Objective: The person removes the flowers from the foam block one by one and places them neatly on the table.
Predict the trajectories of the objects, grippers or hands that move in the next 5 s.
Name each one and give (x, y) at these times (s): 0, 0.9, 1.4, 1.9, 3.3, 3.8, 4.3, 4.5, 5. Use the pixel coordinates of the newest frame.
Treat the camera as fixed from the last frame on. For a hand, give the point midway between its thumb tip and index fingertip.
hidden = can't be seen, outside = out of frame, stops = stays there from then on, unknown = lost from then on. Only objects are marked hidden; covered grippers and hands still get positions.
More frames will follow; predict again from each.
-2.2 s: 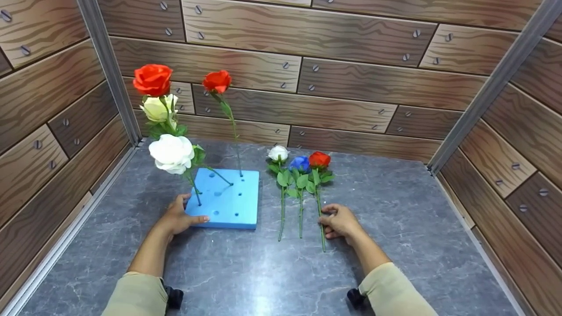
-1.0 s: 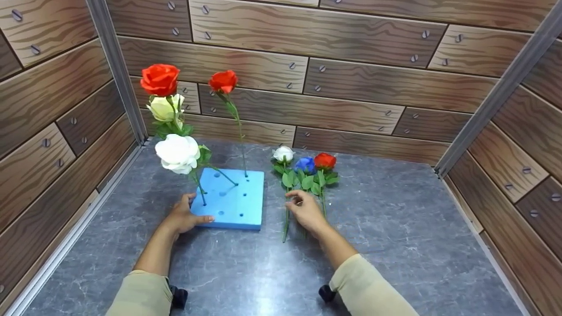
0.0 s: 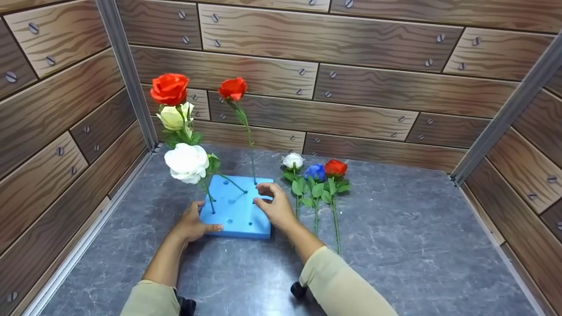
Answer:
large white rose: (203, 168) (203, 168) (207, 172) (229, 162) (291, 155) (296, 146) (288, 138) (289, 140) (293, 151)
right hand: (264, 196) (247, 190) (247, 191) (250, 189) (263, 183) (267, 180) (275, 179) (277, 181) (286, 190)

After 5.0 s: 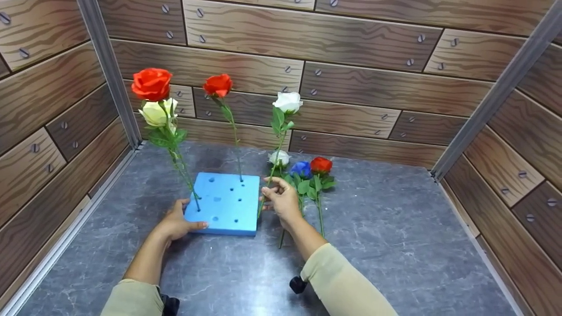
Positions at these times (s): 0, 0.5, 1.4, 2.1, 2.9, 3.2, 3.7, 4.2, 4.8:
large white rose: (278, 147) (280, 151) (294, 166) (307, 171) (337, 178) (350, 184) (352, 196) (350, 199) (348, 200)
right hand: (272, 187) (278, 191) (293, 199) (308, 203) (338, 208) (352, 213) (358, 220) (358, 223) (357, 227)

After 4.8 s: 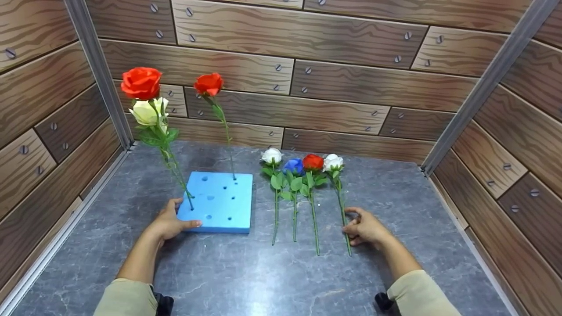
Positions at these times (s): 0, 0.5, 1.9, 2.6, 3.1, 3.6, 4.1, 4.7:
right hand: (350, 222) (347, 222) (332, 206) (292, 210) (262, 212) (245, 209) (231, 206) (213, 201)

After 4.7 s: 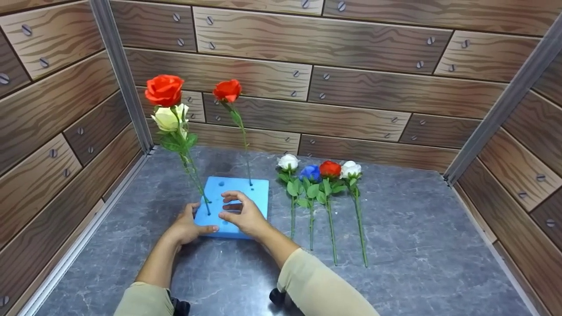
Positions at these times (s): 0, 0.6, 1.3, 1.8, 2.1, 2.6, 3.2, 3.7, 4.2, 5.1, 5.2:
large long-stemmed red rose: (183, 141) (183, 141) (183, 142) (196, 145) (198, 149) (201, 152) (209, 151) (210, 158) (238, 145) (236, 138) (241, 139)
right hand: (230, 207) (221, 204) (216, 209) (216, 209) (217, 210) (217, 208) (217, 207) (218, 206) (225, 201) (229, 201) (230, 201)

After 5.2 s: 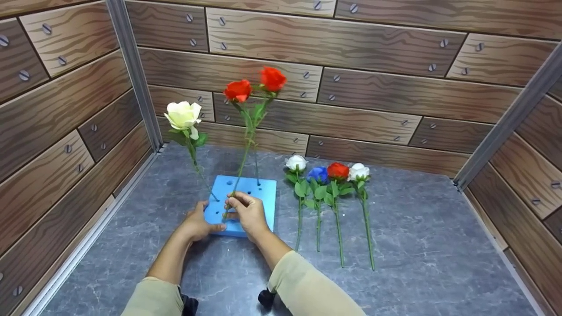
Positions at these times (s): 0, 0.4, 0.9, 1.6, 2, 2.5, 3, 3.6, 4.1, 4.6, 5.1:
large long-stemmed red rose: (250, 139) (249, 138) (269, 145) (295, 157) (306, 161) (314, 169) (321, 175) (335, 180) (342, 182) (356, 182) (370, 190)
right hand: (238, 200) (246, 199) (267, 203) (293, 213) (303, 216) (314, 224) (325, 227) (337, 231) (346, 233) (360, 234) (375, 240)

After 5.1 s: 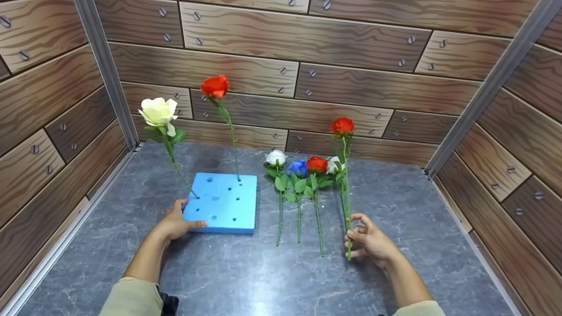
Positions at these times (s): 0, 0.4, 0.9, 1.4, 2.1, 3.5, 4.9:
large long-stemmed red rose: (347, 181) (357, 184) (365, 192) (371, 198) (365, 208) stops
right hand: (352, 228) (362, 231) (371, 236) (379, 242) (379, 244) (377, 244) (349, 217)

